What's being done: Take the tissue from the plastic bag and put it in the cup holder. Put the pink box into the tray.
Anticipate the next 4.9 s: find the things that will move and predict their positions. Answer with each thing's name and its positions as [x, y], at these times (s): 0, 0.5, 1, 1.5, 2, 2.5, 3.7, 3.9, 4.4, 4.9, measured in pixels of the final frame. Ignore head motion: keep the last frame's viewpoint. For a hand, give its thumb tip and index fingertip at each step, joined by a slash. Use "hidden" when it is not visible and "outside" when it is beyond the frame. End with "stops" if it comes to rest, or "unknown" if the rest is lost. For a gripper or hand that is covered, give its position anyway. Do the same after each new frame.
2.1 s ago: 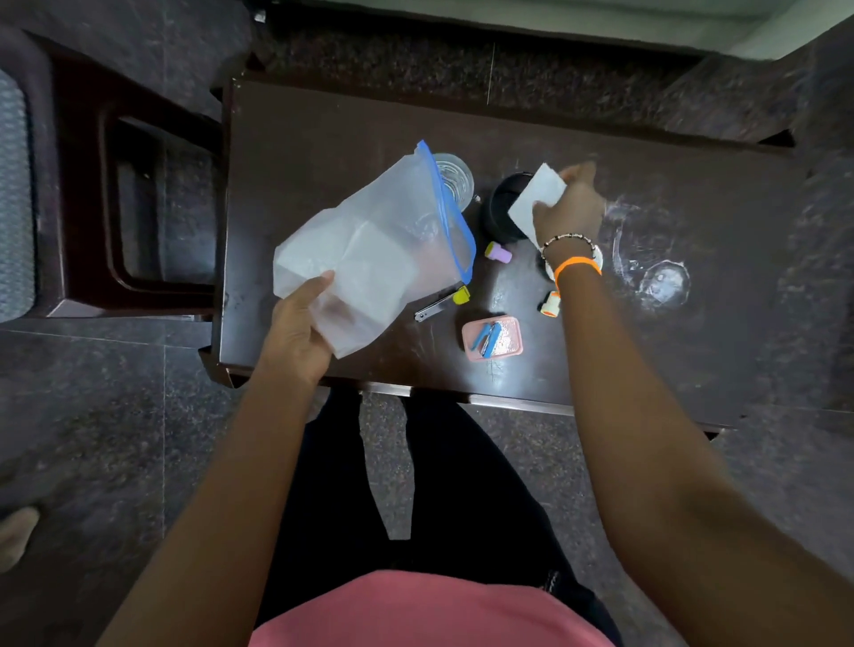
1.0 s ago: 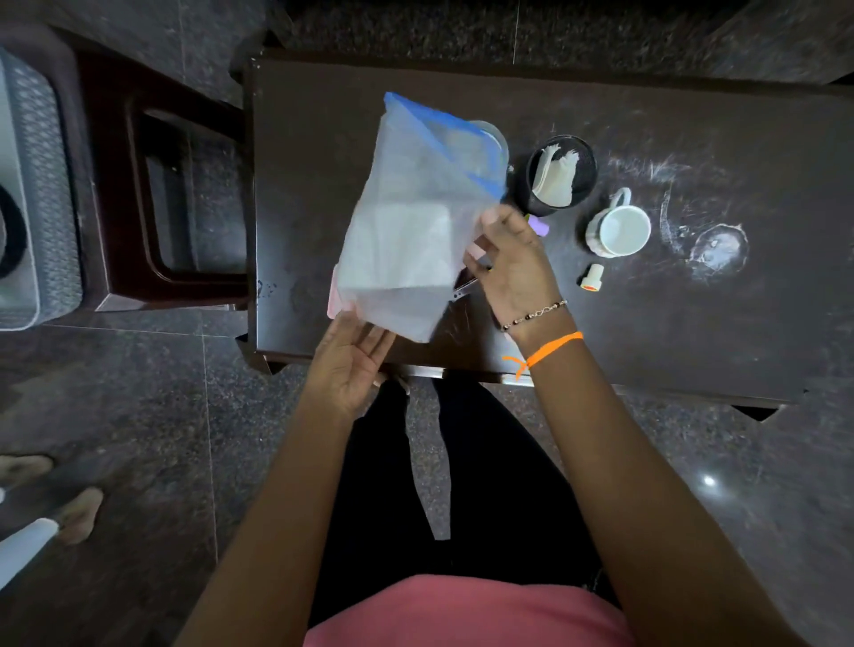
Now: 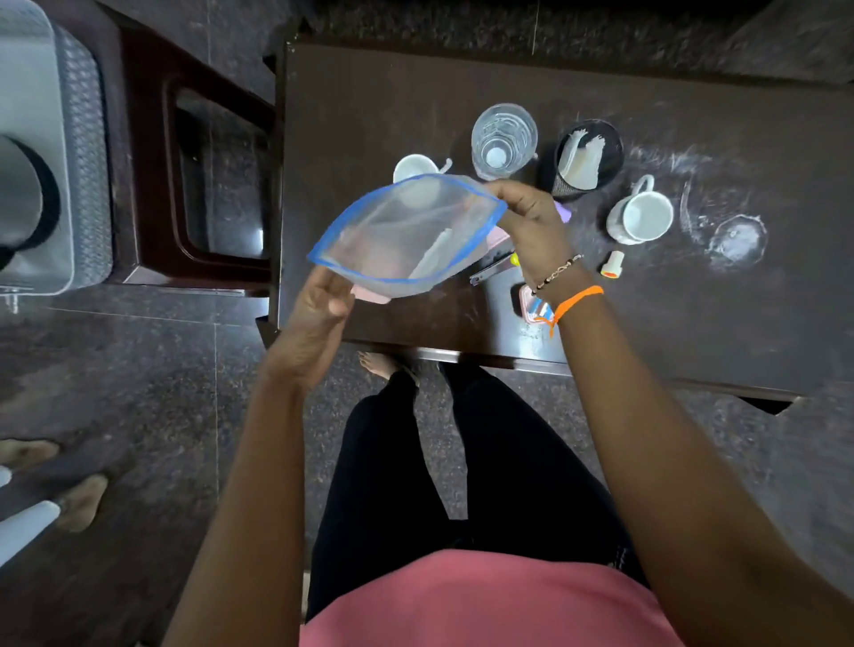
clear zip bag with blue seal: [408, 236] [408, 255] [405, 318] [303, 290] [363, 260] [385, 264] [418, 249] stops
small pink lidded box: [372, 273] [372, 273] [372, 273] [367, 271] [424, 272] [438, 269] [458, 270] [467, 247] [381, 226] [144, 255]
small pink lidded box: [488, 236] [488, 236] [488, 236] [488, 236] [488, 236] [482, 224] [505, 232] [518, 239] [436, 226] [204, 194]
left hand: [373, 299]/[373, 244] [342, 248]/[336, 241] [371, 321]/[360, 295] [261, 316]/[248, 298] [331, 307]/[329, 268] [373, 308]/[386, 260] [441, 270]/[439, 257] [461, 243]/[456, 236] [371, 231]/[367, 235] [141, 272]/[125, 268]
right hand: [476, 208]/[460, 205] [478, 206]/[482, 185] [427, 266]/[453, 275] [385, 265]/[359, 233] [448, 271]/[430, 232] [483, 247]/[482, 219] [507, 235]/[530, 229] [521, 245]/[540, 242] [443, 240]/[444, 229] [246, 204]/[253, 193]

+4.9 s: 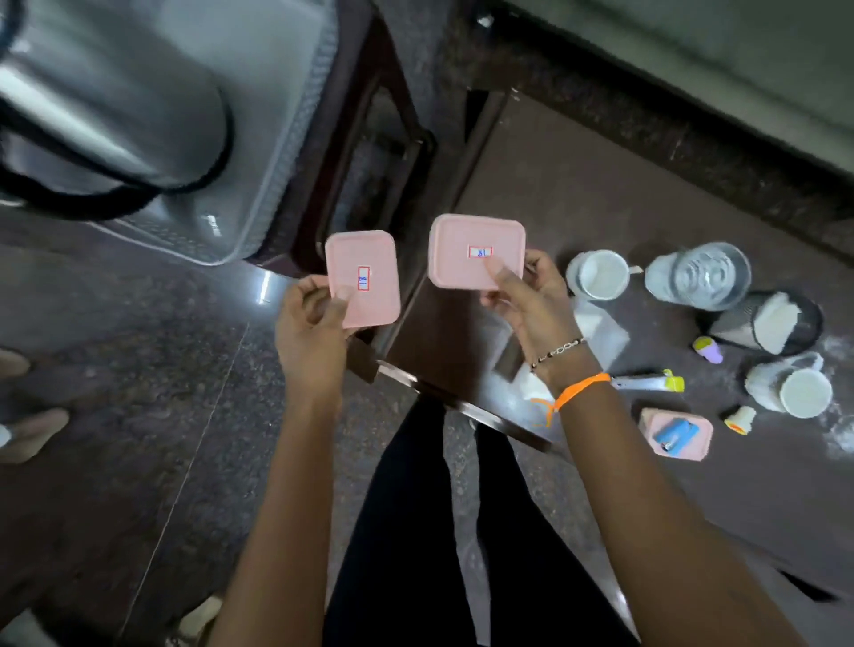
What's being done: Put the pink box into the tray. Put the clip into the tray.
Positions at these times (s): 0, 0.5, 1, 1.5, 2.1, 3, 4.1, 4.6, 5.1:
small pink lidded box: [363, 279] [234, 213] [232, 235] [242, 212] stops
small pink lidded box: [476, 252] [246, 150] [216, 188] [205, 201] stops
metal clips with yellow ends: [649, 383] [649, 383] [649, 383] [649, 383] [649, 383] [661, 384] [385, 254] [236, 69] [251, 47]
small blue stapler: [677, 435] [677, 435] [677, 435] [677, 435] [677, 435] [662, 435] [454, 241] [301, 65] [291, 35]
left hand: [342, 290]/[333, 283] [176, 213]/[180, 201] [175, 212]/[193, 188] [301, 282]/[313, 255] [631, 411]/[644, 413] [644, 383]/[647, 365] [384, 281]/[383, 265] [245, 81]/[236, 98] [262, 71]/[261, 70]
right hand: [487, 265]/[505, 260] [269, 123]/[281, 122] [264, 159]/[251, 156] [419, 265]/[393, 258] [723, 451]/[726, 433] [682, 426]/[701, 420] [453, 252]/[455, 232] [287, 73]/[295, 59] [319, 57]/[300, 48]

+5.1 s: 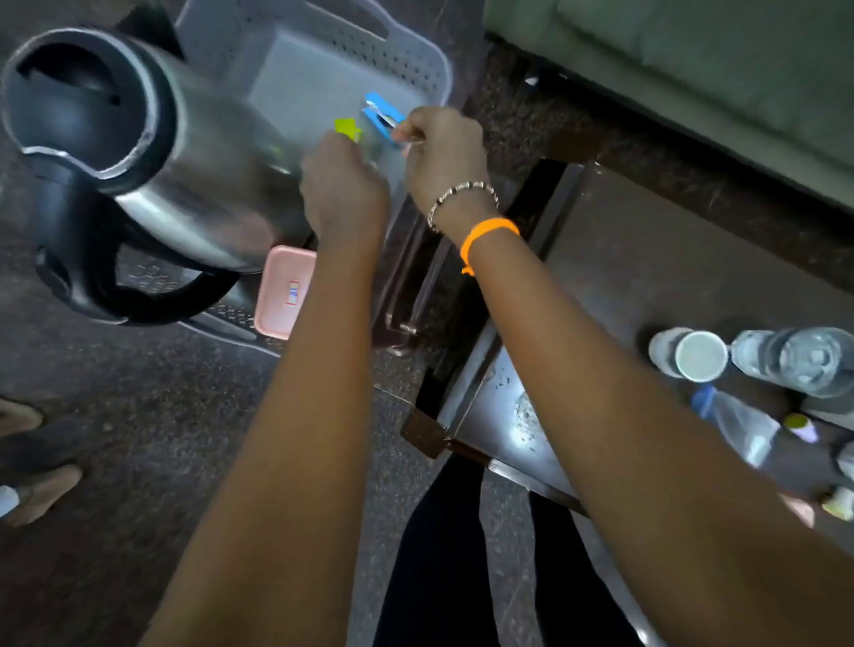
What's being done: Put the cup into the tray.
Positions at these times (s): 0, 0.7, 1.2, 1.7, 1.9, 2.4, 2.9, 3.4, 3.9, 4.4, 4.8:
small pink lidded box: [798, 508] [802, 522] [805, 532] [770, 525] [802, 517] [778, 503] [466, 358] [304, 284] [370, 193] [372, 206] [364, 204]
metal clips with yellow ends: [348, 133] hidden hidden hidden hidden hidden [342, 156] stops
small blue stapler: [384, 117] hidden hidden hidden hidden hidden [385, 99] stops
white cup with loop handle: outside outside outside outside outside outside [623, 302] [365, 147] [474, 114] [319, 54] [298, 80]
left hand: [359, 158]/[352, 154] [733, 481]/[743, 485] [805, 528]/[799, 508] [781, 498]/[775, 480] [807, 482]/[799, 478] [763, 481]/[767, 476] [414, 353]/[417, 321] [232, 285]/[242, 263] [305, 175]/[312, 169] [334, 207]/[327, 190] [339, 231]/[323, 166]
right hand: [425, 146]/[400, 134] [806, 506]/[790, 488] outside outside outside outside [631, 354]/[636, 348] [379, 190]/[388, 174] [471, 154]/[481, 155] [330, 93]/[341, 93] [355, 93]/[330, 87]

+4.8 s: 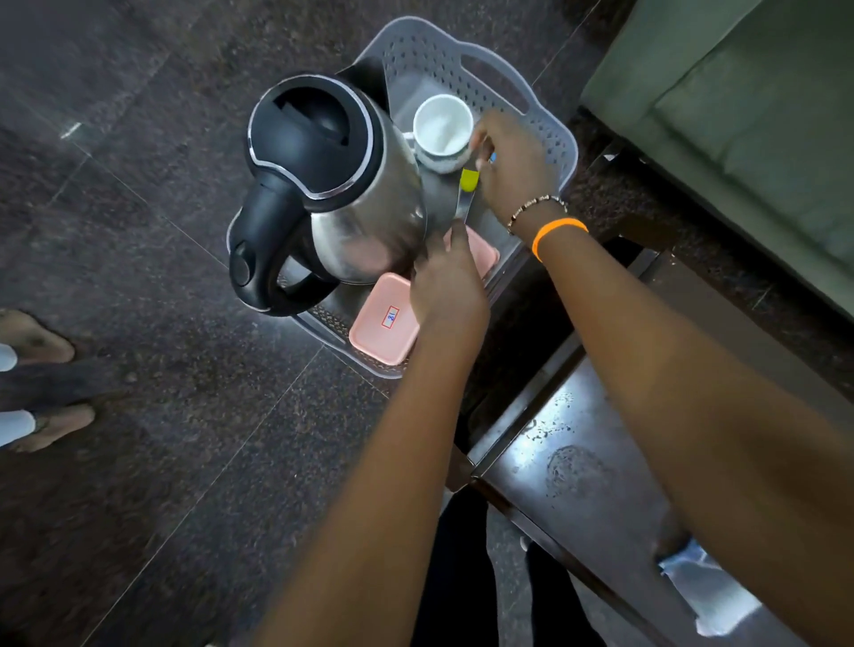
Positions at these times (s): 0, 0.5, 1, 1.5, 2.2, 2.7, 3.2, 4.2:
small pink lidded box: [476, 252] [473, 249] [466, 267] stops
metal clips with yellow ends: [464, 197] [470, 203] [504, 210] stops
white cup with broken handle: [734, 457] [734, 457] [734, 457] [734, 457] [733, 456] [741, 478] [578, 320] [480, 186]
small purple stamp: [821, 553] [821, 553] [821, 553] [821, 553] [819, 557] [786, 558] [641, 336] [528, 129]
left hand: [449, 270]/[450, 211] [455, 272]/[458, 214] [563, 312]/[579, 285] [712, 506]/[733, 468] [718, 474]/[705, 458] [737, 500]/[715, 489] [586, 349]/[559, 336] [479, 211]/[465, 203]
right hand: [495, 158]/[472, 146] [504, 186]/[504, 178] [633, 303]/[618, 293] [782, 570]/[772, 556] [825, 591]/[803, 544] [798, 577]/[779, 545] [639, 354]/[663, 329] [530, 149]/[542, 129]

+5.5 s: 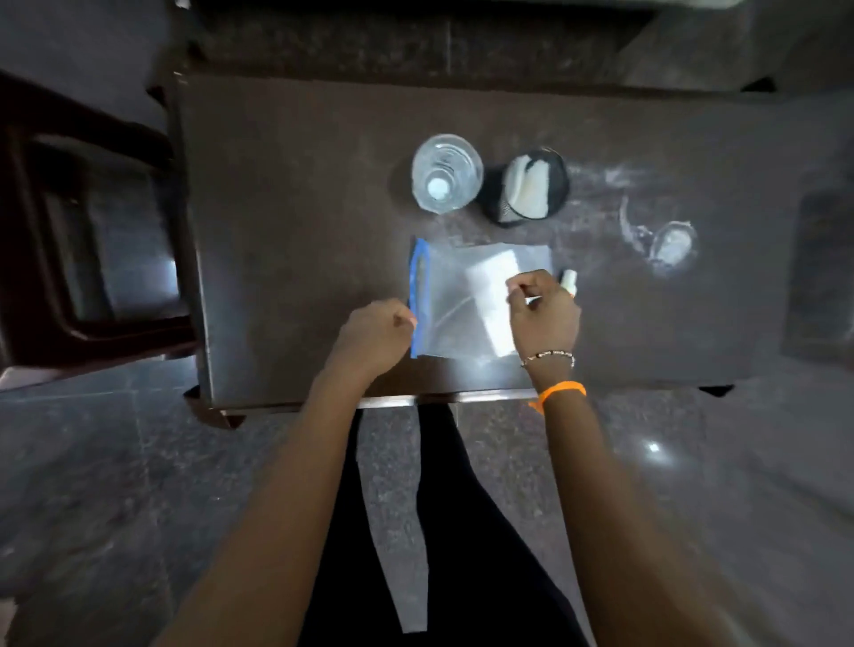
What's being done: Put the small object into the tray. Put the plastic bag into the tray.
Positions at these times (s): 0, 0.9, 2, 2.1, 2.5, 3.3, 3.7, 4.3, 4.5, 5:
clear zip bag with blue seal: [478, 299] [478, 299] [478, 299] [478, 299] [478, 299] [425, 320] [305, 350] [12, 408] outside outside
small white and orange stamp: [568, 282] [497, 258] outside stops
left hand: [407, 319]/[417, 326] [380, 301]/[393, 293] outside outside [210, 341]/[213, 335] [390, 364]/[344, 365] [273, 377]/[206, 349] outside outside outside
right hand: [516, 289]/[506, 286] [483, 264]/[479, 255] outside outside [394, 276]/[380, 267] [441, 287]/[447, 292] [345, 332]/[344, 248] [29, 319]/[42, 315] outside outside

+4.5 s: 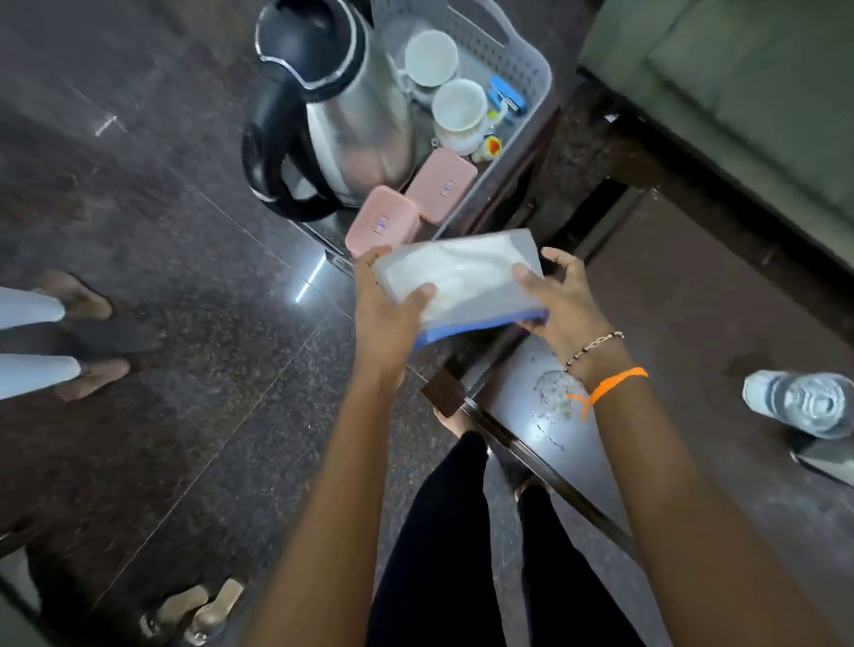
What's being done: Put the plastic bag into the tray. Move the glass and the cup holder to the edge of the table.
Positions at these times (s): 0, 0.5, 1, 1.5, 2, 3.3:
clear zip bag with blue seal: [463, 284] [437, 180] [435, 58] [432, 41] [448, 53] hidden
left hand: [428, 287]/[391, 252] [439, 229]/[398, 211] [430, 194]/[428, 177] [426, 201]/[431, 184] [493, 204]/[499, 190] [794, 449]/[802, 423]
right hand: [514, 267]/[537, 252] [446, 199]/[485, 195] [469, 56]/[477, 10] [444, 118]/[414, 85] [535, 126]/[510, 119] [851, 472]/outside

